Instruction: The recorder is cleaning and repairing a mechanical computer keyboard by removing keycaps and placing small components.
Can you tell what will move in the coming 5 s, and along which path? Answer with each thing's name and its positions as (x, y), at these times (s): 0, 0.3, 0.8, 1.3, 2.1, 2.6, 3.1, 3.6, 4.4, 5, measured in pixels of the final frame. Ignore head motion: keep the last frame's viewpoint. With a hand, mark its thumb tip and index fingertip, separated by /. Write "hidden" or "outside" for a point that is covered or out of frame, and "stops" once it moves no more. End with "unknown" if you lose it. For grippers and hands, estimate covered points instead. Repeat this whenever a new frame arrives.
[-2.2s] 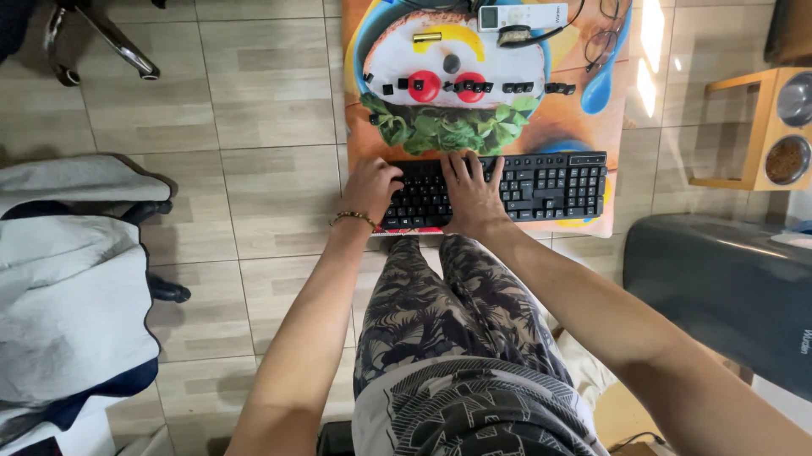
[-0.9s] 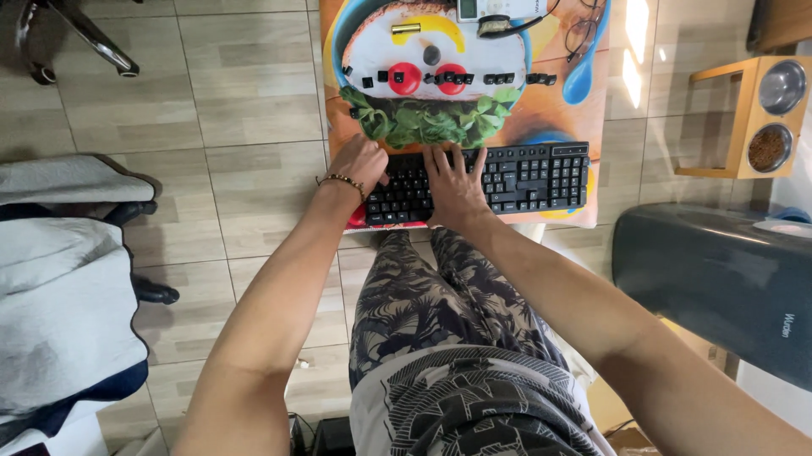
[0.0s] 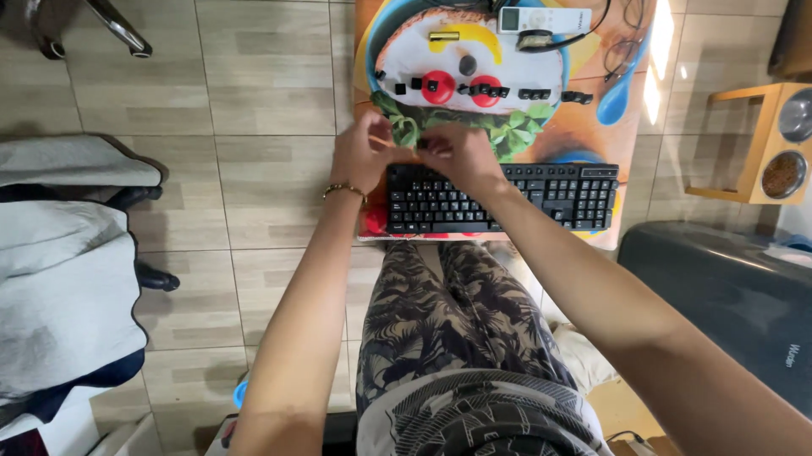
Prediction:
black keycap: (378, 137) (391, 114) (391, 111) (384, 118) stops
black keycap: (422, 144) (413, 115) (413, 111) (400, 120) stops
black keycap: hidden hidden hidden hidden hidden hidden (414, 170) (413, 111) stops
left hand: (410, 150)/(388, 129) (399, 120)/(386, 102) (399, 117)/(394, 106) (429, 198)/(407, 147) (415, 240)/(400, 174) (419, 249)/(403, 171) (432, 237)/(401, 176) stops
right hand: (420, 161)/(421, 138) (411, 128)/(412, 107) (411, 126)/(413, 103) (434, 167)/(430, 159) (414, 195)/(420, 178) (419, 191)/(417, 175) (417, 179)/(415, 168) (431, 123)/(418, 110) (423, 125)/(419, 106) (419, 129)/(414, 104)

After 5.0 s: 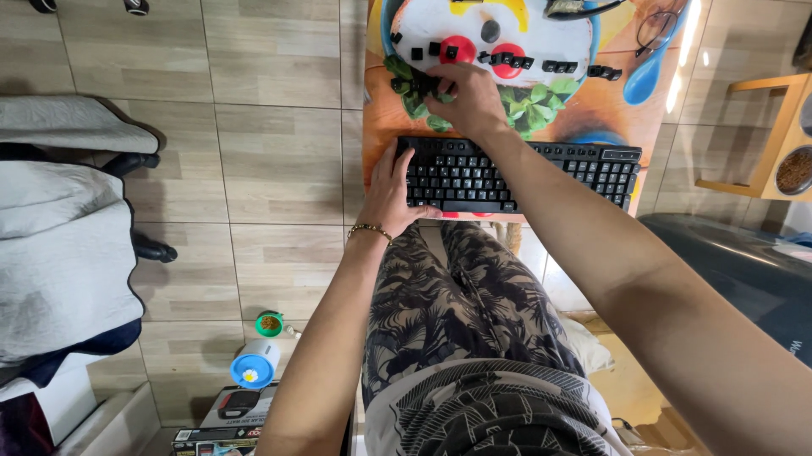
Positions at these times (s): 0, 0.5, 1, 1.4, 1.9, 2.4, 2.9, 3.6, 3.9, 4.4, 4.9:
black keycap: hidden hidden hidden hidden hidden hidden hidden (468, 99) (441, 90) (433, 90) (427, 91)
right hand: (431, 102)/(428, 74) (434, 100)/(437, 80) (436, 100)/(436, 82) (448, 116)/(447, 86) (428, 173)/(439, 164) (423, 173)/(435, 166) (426, 180)/(431, 171) (467, 113)/(472, 95) (447, 107)/(435, 86) (441, 104)/(431, 81) (446, 160)/(447, 148)

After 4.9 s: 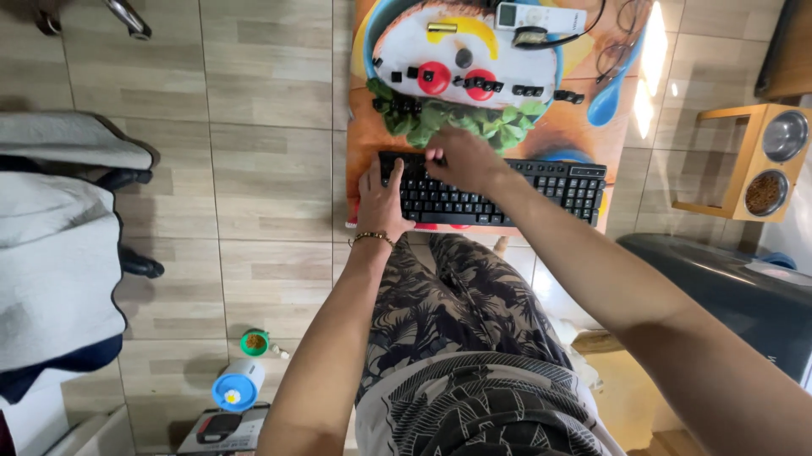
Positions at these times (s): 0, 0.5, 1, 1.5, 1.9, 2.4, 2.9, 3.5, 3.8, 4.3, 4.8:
left hand: (413, 223)/(399, 159) (412, 226)/(401, 161) (412, 225)/(400, 161) (432, 199)/(424, 168) (434, 177)/(426, 178) (433, 163)/(429, 166) (432, 172)/(429, 181) (419, 204)/(413, 171) (419, 231)/(411, 168) (415, 224)/(406, 168) (422, 218)/(406, 167)
right hand: (431, 169)/(433, 158) (424, 185)/(432, 172) (425, 180)/(431, 171) (438, 198)/(443, 175) (447, 228)/(448, 236) (449, 227)/(452, 229) (453, 232)/(454, 230) (442, 223)/(448, 216) (421, 178)/(423, 165) (412, 185)/(420, 170) (433, 176)/(431, 168)

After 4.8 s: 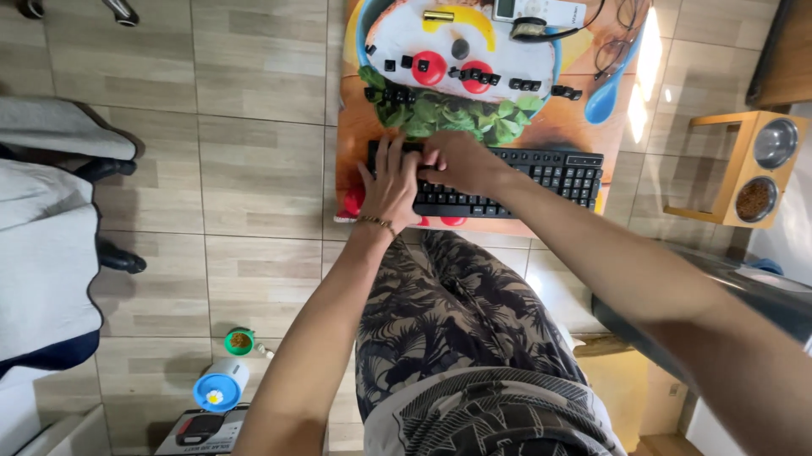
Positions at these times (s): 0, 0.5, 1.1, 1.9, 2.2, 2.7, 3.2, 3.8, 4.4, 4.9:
black keycap: (429, 160) (449, 87) (429, 94) (422, 99) stops
black keycap: hidden hidden hidden hidden hidden (428, 169) (480, 118) (437, 93) stops
left hand: (422, 218)/(406, 166) (403, 220)/(375, 155) (408, 217)/(372, 144) (428, 229)/(424, 164) (424, 223)/(413, 164) (422, 222)/(412, 161) (419, 216)/(403, 159) (410, 181)/(403, 162) (412, 172)/(410, 160) (385, 168)/(369, 153)
right hand: (435, 175)/(432, 167) (450, 127)/(445, 111) (433, 110)/(429, 89) (434, 168)/(430, 154) (422, 174)/(427, 160) (428, 179)/(428, 165) (470, 123)/(475, 109) (447, 98)/(438, 85) (457, 113)/(449, 89) (468, 161)/(467, 143)

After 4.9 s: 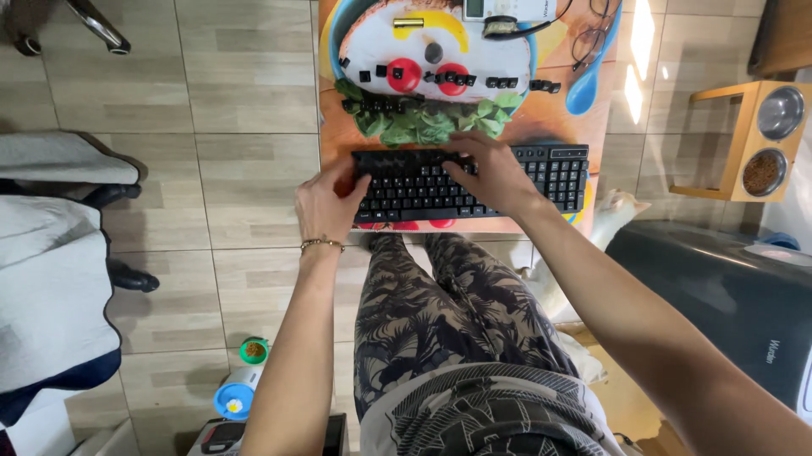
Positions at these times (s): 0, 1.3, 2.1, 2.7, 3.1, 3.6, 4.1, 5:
black keycap: hidden (444, 152) (430, 106) (421, 109) (430, 109) (417, 118) stops
left hand: (368, 177)/(351, 164) (393, 221)/(389, 144) (404, 225)/(349, 161) (404, 219)/(357, 158) (405, 221)/(362, 160) (410, 227)/(392, 157) (416, 235)/(413, 162) (402, 233)/(409, 160)
right hand: (449, 165)/(447, 147) (445, 167)/(447, 151) (435, 114)/(430, 100) (425, 128)/(421, 100) (432, 119)/(426, 103) (450, 181)/(444, 165) (426, 182)/(420, 166) (426, 187)/(425, 172)

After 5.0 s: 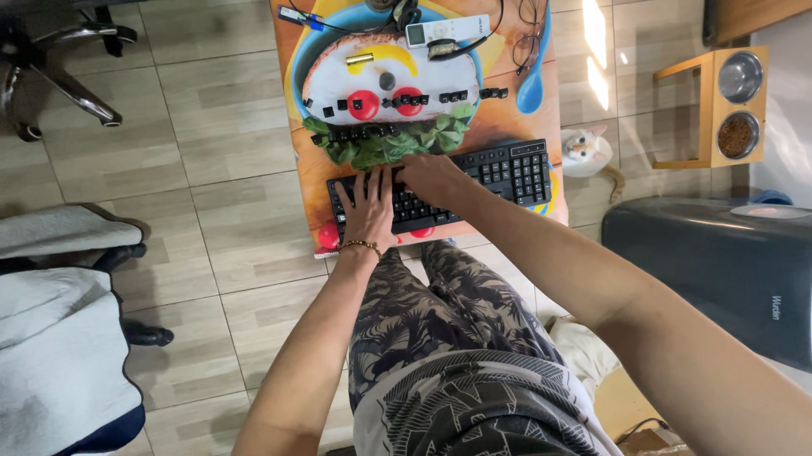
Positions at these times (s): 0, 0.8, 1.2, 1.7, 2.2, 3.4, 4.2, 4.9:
black keycap: hidden hidden (401, 182) (426, 130) (408, 128) (394, 127) stops
right hand: (407, 191)/(404, 177) (405, 191)/(404, 174) (403, 191)/(416, 185) (425, 145)/(421, 127) (414, 137)/(410, 123) (424, 157)/(422, 146) (410, 192)/(407, 171) (405, 185)/(401, 171)

